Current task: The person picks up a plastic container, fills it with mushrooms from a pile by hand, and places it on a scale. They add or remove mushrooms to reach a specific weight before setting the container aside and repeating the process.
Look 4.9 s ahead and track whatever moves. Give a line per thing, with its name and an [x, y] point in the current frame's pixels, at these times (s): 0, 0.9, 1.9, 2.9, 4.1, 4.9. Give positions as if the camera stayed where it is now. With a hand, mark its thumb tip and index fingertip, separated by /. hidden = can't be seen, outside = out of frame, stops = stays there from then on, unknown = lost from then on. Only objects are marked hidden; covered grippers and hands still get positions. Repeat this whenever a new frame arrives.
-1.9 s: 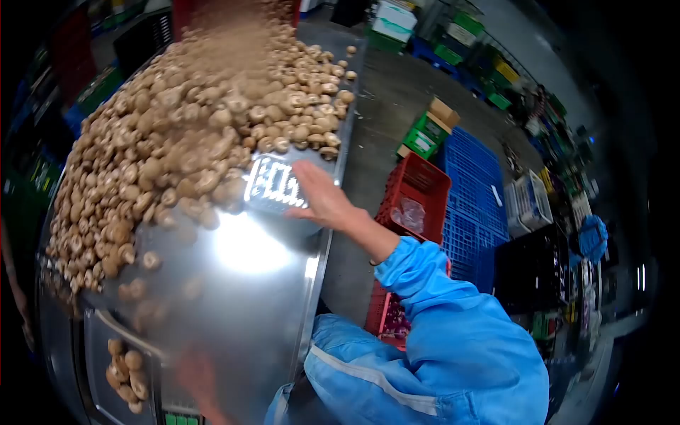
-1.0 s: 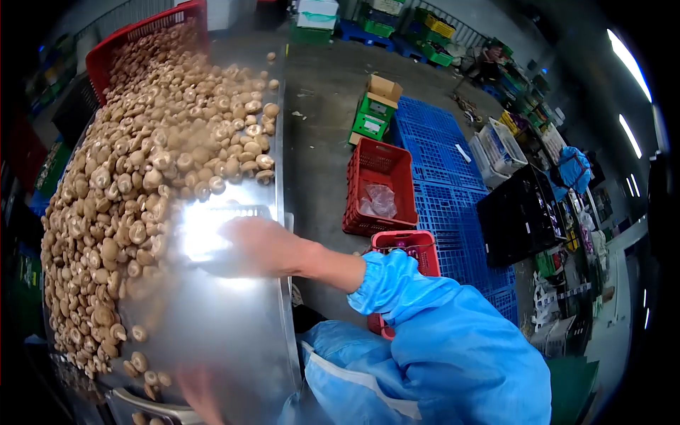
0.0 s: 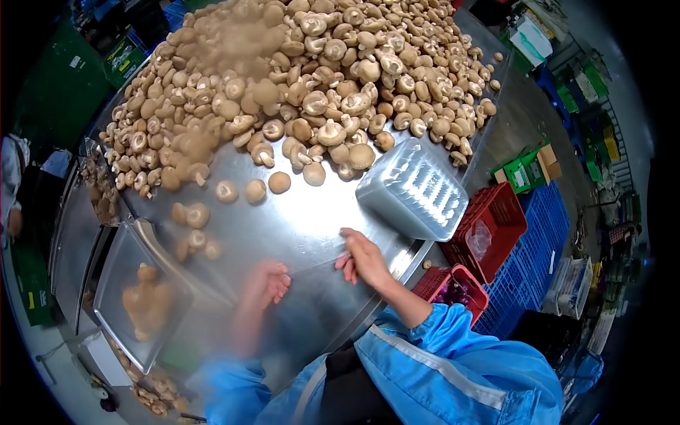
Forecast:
clear plastic container: [311, 253] [300, 144] [276, 269] [154, 300] [149, 310] [146, 306]
left hand: [277, 266]/[282, 270] [272, 163]/[273, 155] [259, 310]/[253, 286] [147, 337]/[142, 328] [123, 324]/[120, 309] [125, 326]/[110, 310]
right hand: [351, 249]/[342, 233] [332, 155]/[335, 141] [323, 270]/[314, 249] [173, 307]/[163, 282] [111, 330]/[94, 313] [215, 254]/[215, 241]

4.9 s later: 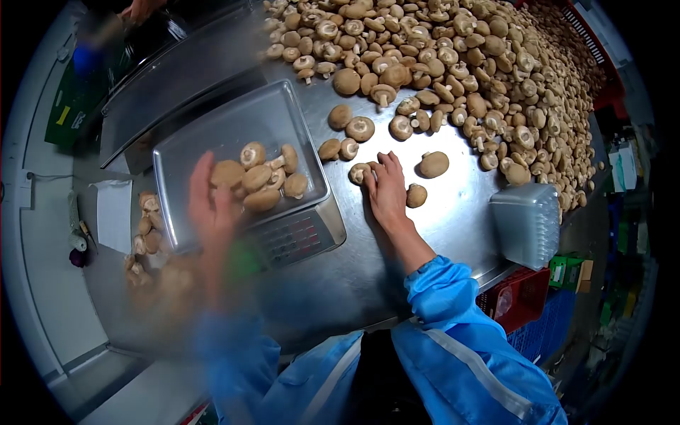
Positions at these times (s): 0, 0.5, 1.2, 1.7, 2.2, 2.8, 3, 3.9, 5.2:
clear plastic container: hidden hidden hidden hidden [547, 212] [478, 274] [433, 239] [437, 105] [437, 221]
round brown mushroom: [415, 195] [415, 195] [415, 195] [421, 178] hidden hidden hidden hidden hidden
left hand: [221, 185]/[212, 155] [253, 190]/[232, 158] [282, 264]/[267, 229] [433, 214]/[435, 195] [446, 239]/[449, 223] [459, 245]/[463, 237] [395, 227]/[395, 223] [409, 98]/[411, 94] [389, 205]/[387, 183]
right hand: [367, 174]/[373, 163] [282, 212]/[267, 172] [530, 239]/[560, 220] [532, 238]/[563, 217] [534, 235]/[564, 214] [498, 283]/[470, 253] [471, 243]/[458, 229] [463, 123]/[464, 114] [479, 225]/[481, 212]

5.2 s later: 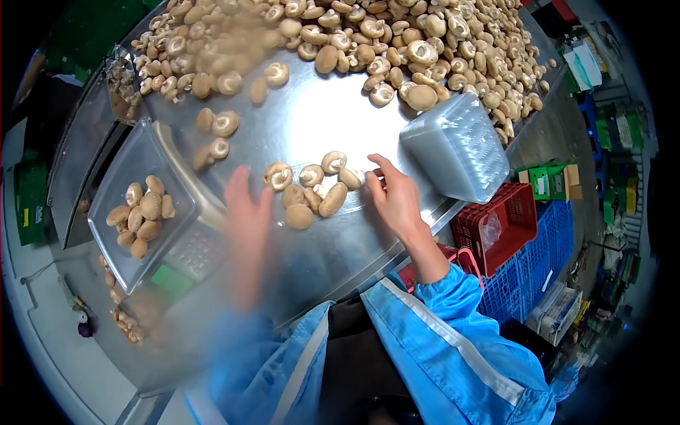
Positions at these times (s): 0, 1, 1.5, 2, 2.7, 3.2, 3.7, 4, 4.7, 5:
clear plastic container: [141, 216] [141, 216] [141, 216] [141, 216] [155, 206] [139, 221] [82, 173] [77, 163] stops
clear plastic container: [316, 188] [307, 189] [316, 185] [313, 192] [314, 192] [213, 218] [139, 220] [125, 220] [130, 226] [139, 216]
left hand: [261, 190]/[249, 169] [311, 215]/[267, 165] [317, 222]/[293, 165] [250, 237]/[235, 217] [128, 246]/[131, 242] [119, 256]/[121, 257] [78, 215]/[79, 208] [83, 221]/[88, 211] [101, 273]/[83, 254] [154, 242]/[117, 209]
right hand: [371, 176]/[372, 159] [259, 104]/[252, 97] [331, 201]/[326, 166] [361, 196]/[363, 184] [368, 192]/[364, 177] [289, 190]/[280, 172] [198, 185]/[193, 168] [166, 189]/[165, 176] [166, 204]/[154, 191] [159, 197]/[142, 179]

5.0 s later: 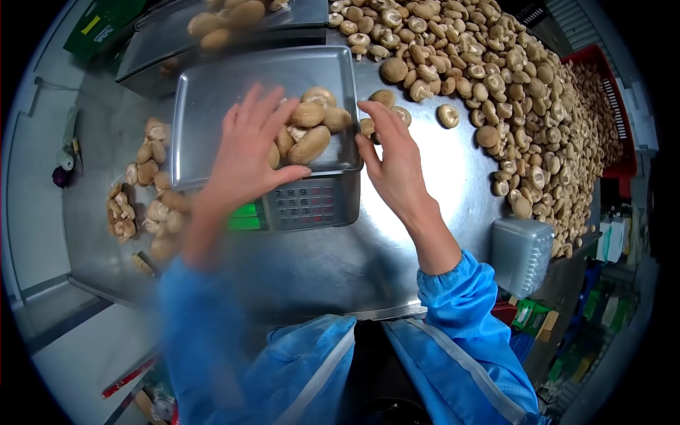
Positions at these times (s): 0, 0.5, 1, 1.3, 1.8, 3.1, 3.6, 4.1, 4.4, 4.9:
clear plastic container: [301, 130] [292, 127] [292, 127] [292, 127] [292, 127] [292, 127] [292, 127] [292, 127] [292, 127] [282, 124]
clear plastic container: hidden hidden hidden hidden [558, 263] [428, 74] [424, 88] [441, 169] [452, 191] [457, 213]
left hand: [299, 169]/[293, 101] [294, 175]/[280, 116] [378, 230]/[398, 200] [438, 262]/[455, 248] [455, 268]/[466, 258] [393, 71]/[400, 67] [400, 83]/[390, 75] [411, 175]/[402, 162] [335, 209]/[338, 197] [233, 147]/[231, 150]
right hand: [364, 139]/[365, 108] [456, 182]/[480, 155] [525, 258]/[555, 244] [525, 258]/[554, 248] [528, 262]/[556, 253] [447, 93]/[440, 90] [452, 105]/[448, 97] [465, 185]/[462, 172] [474, 211]/[473, 197] [477, 235]/[476, 219]

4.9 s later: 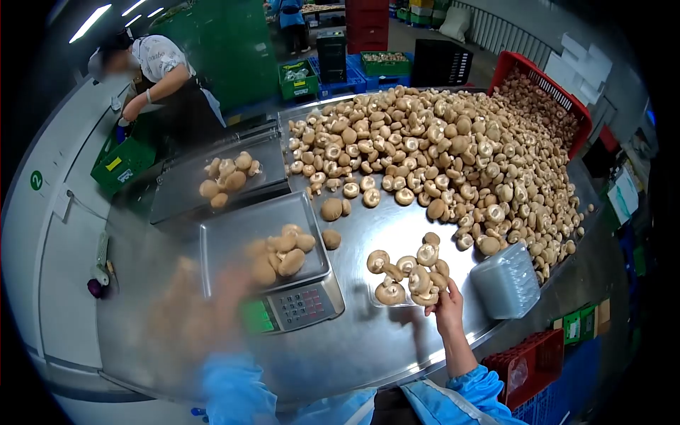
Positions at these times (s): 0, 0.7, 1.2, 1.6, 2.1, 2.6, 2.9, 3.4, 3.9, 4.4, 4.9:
clear plastic container: [278, 255] [224, 258] [150, 271] [156, 262] [158, 255] [164, 254] stops
clear plastic container: [408, 276] [362, 272] [273, 258] [263, 259] [261, 264] [261, 266] [261, 266] [261, 266] [261, 265] [266, 263] [266, 262]
large brown mushroom: hidden hidden hidden [288, 235] [276, 226] [276, 226] [273, 223] [270, 233] hidden hidden hidden
left hand: [246, 275]/[245, 277] [204, 290]/[203, 291] [156, 302]/[156, 302] [155, 288]/[155, 287] [160, 275]/[165, 277] [148, 278]/[153, 277] [134, 274]/[130, 272] [217, 282]/[197, 251] [259, 289]/[223, 248] [269, 263]/[251, 236] [235, 272]/[226, 250]
right hand: [439, 286]/[435, 275] [402, 276]/[397, 268] [311, 254]/[309, 248] [299, 254]/[299, 248] [306, 263]/[309, 256] [282, 230]/[281, 213] [268, 231]/[265, 213] [265, 250]/[255, 224] [248, 282]/[233, 265] [268, 260]/[268, 240] [328, 254]/[332, 231]

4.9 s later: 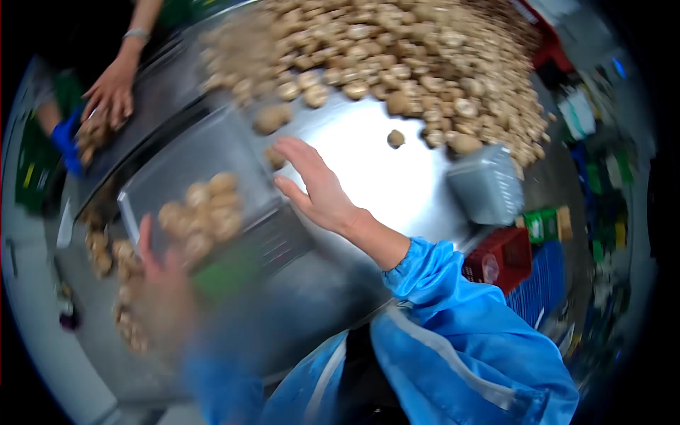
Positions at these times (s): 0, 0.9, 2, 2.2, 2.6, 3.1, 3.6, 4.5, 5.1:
pile of brown mushrooms: [404, 58] [404, 58] [434, 79] [429, 72] [434, 73] [440, 70] [477, 89] [428, 103] [453, 99]
left hand: [169, 247]/[148, 222] [376, 220]/[378, 194] [471, 130]/[475, 109] [471, 129]/[471, 107] [451, 130]/[445, 108] [436, 142]/[419, 122] [442, 194]/[423, 177] [428, 249]/[418, 250] [432, 249]/[424, 244]
right hand: [281, 183]/[280, 148] [530, 192]/[548, 175] [504, 136]/[512, 124] [495, 128]/[503, 115] [478, 122]/[487, 106] [448, 124]/[446, 94] [508, 169]/[517, 141] [465, 114]/[460, 93] [504, 132]/[497, 108]

